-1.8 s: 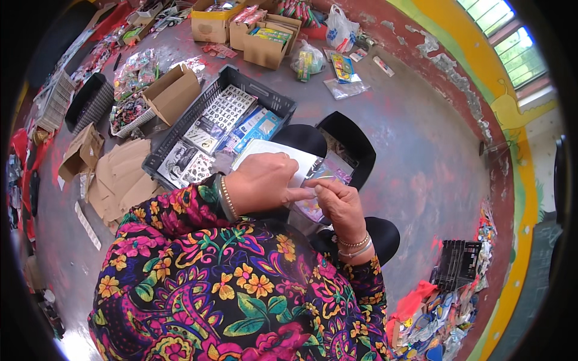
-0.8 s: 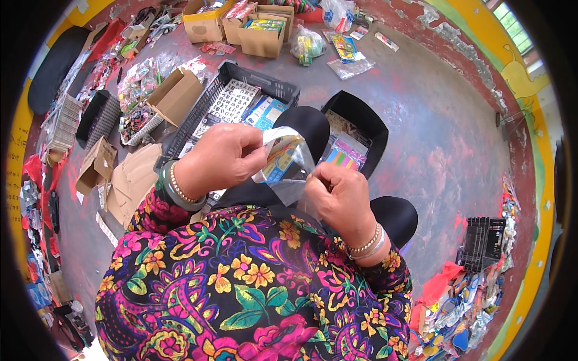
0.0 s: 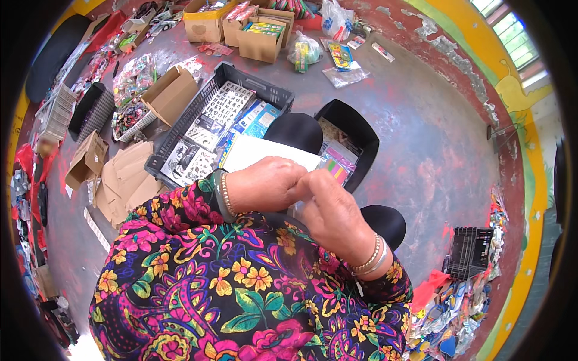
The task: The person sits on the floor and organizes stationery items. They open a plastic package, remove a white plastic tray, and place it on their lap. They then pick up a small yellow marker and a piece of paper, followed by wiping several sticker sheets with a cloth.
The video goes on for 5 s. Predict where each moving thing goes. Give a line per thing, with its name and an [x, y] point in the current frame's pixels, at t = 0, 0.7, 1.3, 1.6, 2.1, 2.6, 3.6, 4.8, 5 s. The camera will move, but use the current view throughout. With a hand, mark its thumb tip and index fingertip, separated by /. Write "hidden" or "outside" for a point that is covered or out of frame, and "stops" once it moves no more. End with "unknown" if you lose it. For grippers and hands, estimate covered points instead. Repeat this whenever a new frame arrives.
clear plastic package with white contents and blue-yellow header: [269, 155] [264, 151] [266, 151] [268, 152] [269, 150] [271, 155] [261, 159] [284, 186] [284, 191]
left hand: [305, 187]/[295, 184] [295, 177]/[286, 176] [295, 178]/[288, 175] [303, 180]/[296, 181] [302, 168]/[294, 171] [304, 169]/[298, 175] [316, 191]/[312, 193] [310, 165]/[302, 165] [309, 168]/[302, 169]
right hand: [309, 197]/[305, 187] [322, 192]/[310, 174] [317, 187]/[309, 175] [315, 178]/[312, 192] [323, 175]/[319, 179] [322, 178]/[322, 172] [320, 177]/[318, 180] [324, 185]/[325, 182] [324, 192]/[322, 191]

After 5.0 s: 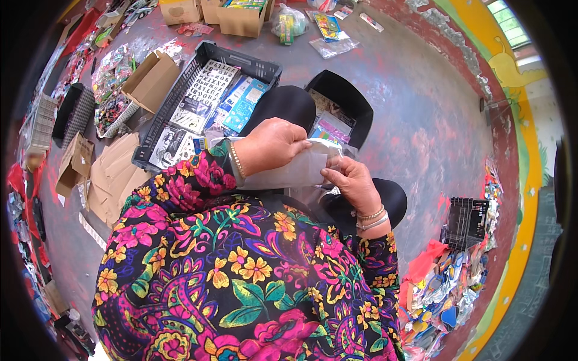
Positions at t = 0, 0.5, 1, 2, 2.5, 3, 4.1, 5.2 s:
clear plastic package with white contents and blue-yellow header: [282, 171] [295, 175] [282, 176] [291, 188] [281, 184] [285, 185] [279, 142] [278, 179]
white paper strip: hidden hidden hidden hidden hidden hidden [296, 158] [286, 184]
left hand: [308, 145]/[301, 147] [313, 149]/[304, 150] [321, 155]/[320, 145] [323, 178]/[312, 175] [320, 181]/[317, 177] [326, 174]/[317, 167] [217, 99]/[215, 103] [316, 157]/[310, 153]
right hand: [325, 170]/[323, 169] [332, 176]/[332, 171] [331, 187]/[329, 180] [315, 200]/[312, 198] [334, 198]/[329, 187] [335, 192]/[329, 193] [330, 179]/[324, 177] [324, 186]/[324, 177]

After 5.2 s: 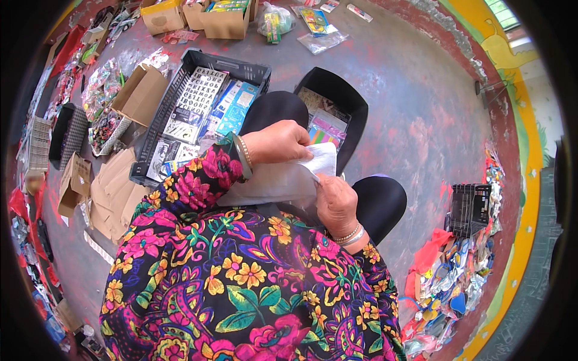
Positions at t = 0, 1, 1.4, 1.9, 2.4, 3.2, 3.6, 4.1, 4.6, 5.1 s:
clear plastic package with white contents and blue-yellow header: [274, 180] [284, 182] [269, 186] [266, 183] [265, 180] [262, 180] [265, 178] [267, 185] [273, 190] [278, 185]
white paper strip: [282, 184] [293, 192] [289, 199] [289, 191] [282, 188] [254, 211] [257, 198] [263, 211] [271, 215] [289, 218]
left hand: [309, 155]/[303, 152] [306, 158]/[299, 157] [300, 186]/[295, 173] [296, 183]/[293, 172] [291, 176]/[291, 163] [255, 181]/[259, 174] [244, 186]/[253, 176] [241, 191]/[254, 185] [243, 192]/[257, 186] [249, 194]/[259, 188]
right hand: [319, 183]/[318, 174] [307, 218]/[303, 203] [308, 211]/[302, 198] [305, 206]/[306, 203] [312, 191]/[310, 185] [303, 224]/[289, 212] [304, 201]/[302, 193] [322, 209]/[308, 201] [329, 222]/[316, 213] [344, 231]/[334, 216]

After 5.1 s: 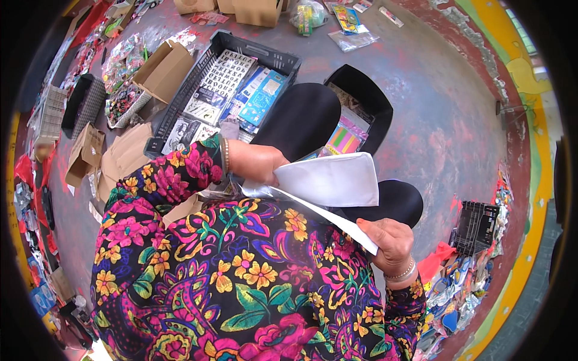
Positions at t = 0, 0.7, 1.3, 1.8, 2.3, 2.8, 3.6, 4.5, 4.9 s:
clear plastic package with white contents and blue-yellow header: [307, 180] [314, 169] [307, 117] [331, 127] [326, 159] [290, 168] [265, 174] [292, 167] [298, 167]
white paper strip: [332, 219] [432, 204] [378, 238] [357, 241] stops
small white marker pen: hidden [334, 198] [341, 157] [359, 168] hidden hidden hidden hidden hidden
left hand: [276, 186]/[287, 181] [283, 185]/[292, 179] [276, 143]/[291, 137] [286, 149]/[305, 146] [311, 151]/[322, 145] [280, 146]/[297, 129] [265, 145]/[268, 148] [303, 139]/[305, 145] [320, 138]/[321, 144]
right hand: [369, 236]/[363, 221] [454, 233]/[449, 227] [399, 268]/[402, 264] [369, 179]/[368, 160] [391, 166]/[382, 163] [347, 189]/[341, 184] [324, 190]/[320, 185] [361, 179]/[362, 177] [373, 183]/[370, 175]

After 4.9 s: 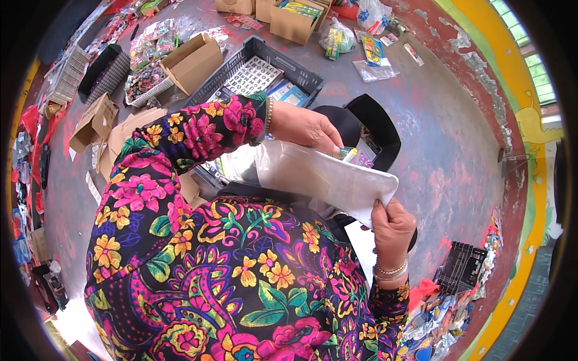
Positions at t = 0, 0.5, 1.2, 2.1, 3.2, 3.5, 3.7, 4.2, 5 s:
clear plastic package with white contents and blue-yellow header: [312, 176] [309, 186] [300, 180] [305, 184] [323, 151] [319, 151] [324, 142] [307, 124] [315, 116]
left hand: [338, 153]/[335, 160] [333, 171]/[334, 173] [336, 164]/[341, 168] [345, 170]/[342, 173] [258, 134]/[261, 143] [285, 130]/[287, 126] [302, 120]/[309, 112] [299, 109]/[302, 98] [301, 106]/[313, 95]
right hand: [377, 202]/[375, 195] [362, 206]/[359, 199] [361, 209]/[357, 192] [351, 193]/[357, 176] [362, 183]/[365, 172] [352, 192]/[355, 177] [348, 186]/[353, 170] [354, 173]/[361, 158] [341, 152]/[335, 140]

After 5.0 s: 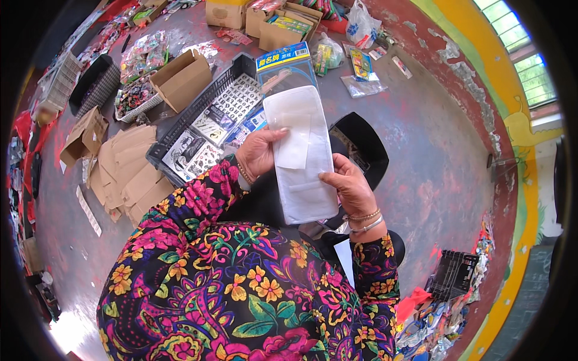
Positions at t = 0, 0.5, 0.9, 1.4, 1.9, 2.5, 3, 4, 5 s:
clear plastic package with white contents and blue-yellow header: [298, 140] [295, 141] [309, 154] [315, 149] [314, 146] [310, 146] [291, 126] [384, 149] [394, 123]
small white marker pen: hidden hidden hidden hidden hidden hidden [318, 185] [408, 165] hidden
left hand: [285, 130]/[297, 118] [282, 124]/[293, 117] [299, 141]/[308, 132] [309, 149]/[317, 135] [310, 149]/[317, 137] [304, 149]/[311, 135] [287, 124]/[292, 117] [354, 122]/[361, 91] [377, 121]/[380, 120]
right hand: [323, 175]/[318, 163] [322, 177]/[316, 165] [319, 172]/[318, 164] [325, 159]/[320, 158] [329, 163]/[324, 166] [323, 175]/[319, 174] [353, 161]/[328, 163] [418, 170]/[413, 154] [418, 165]/[413, 161]

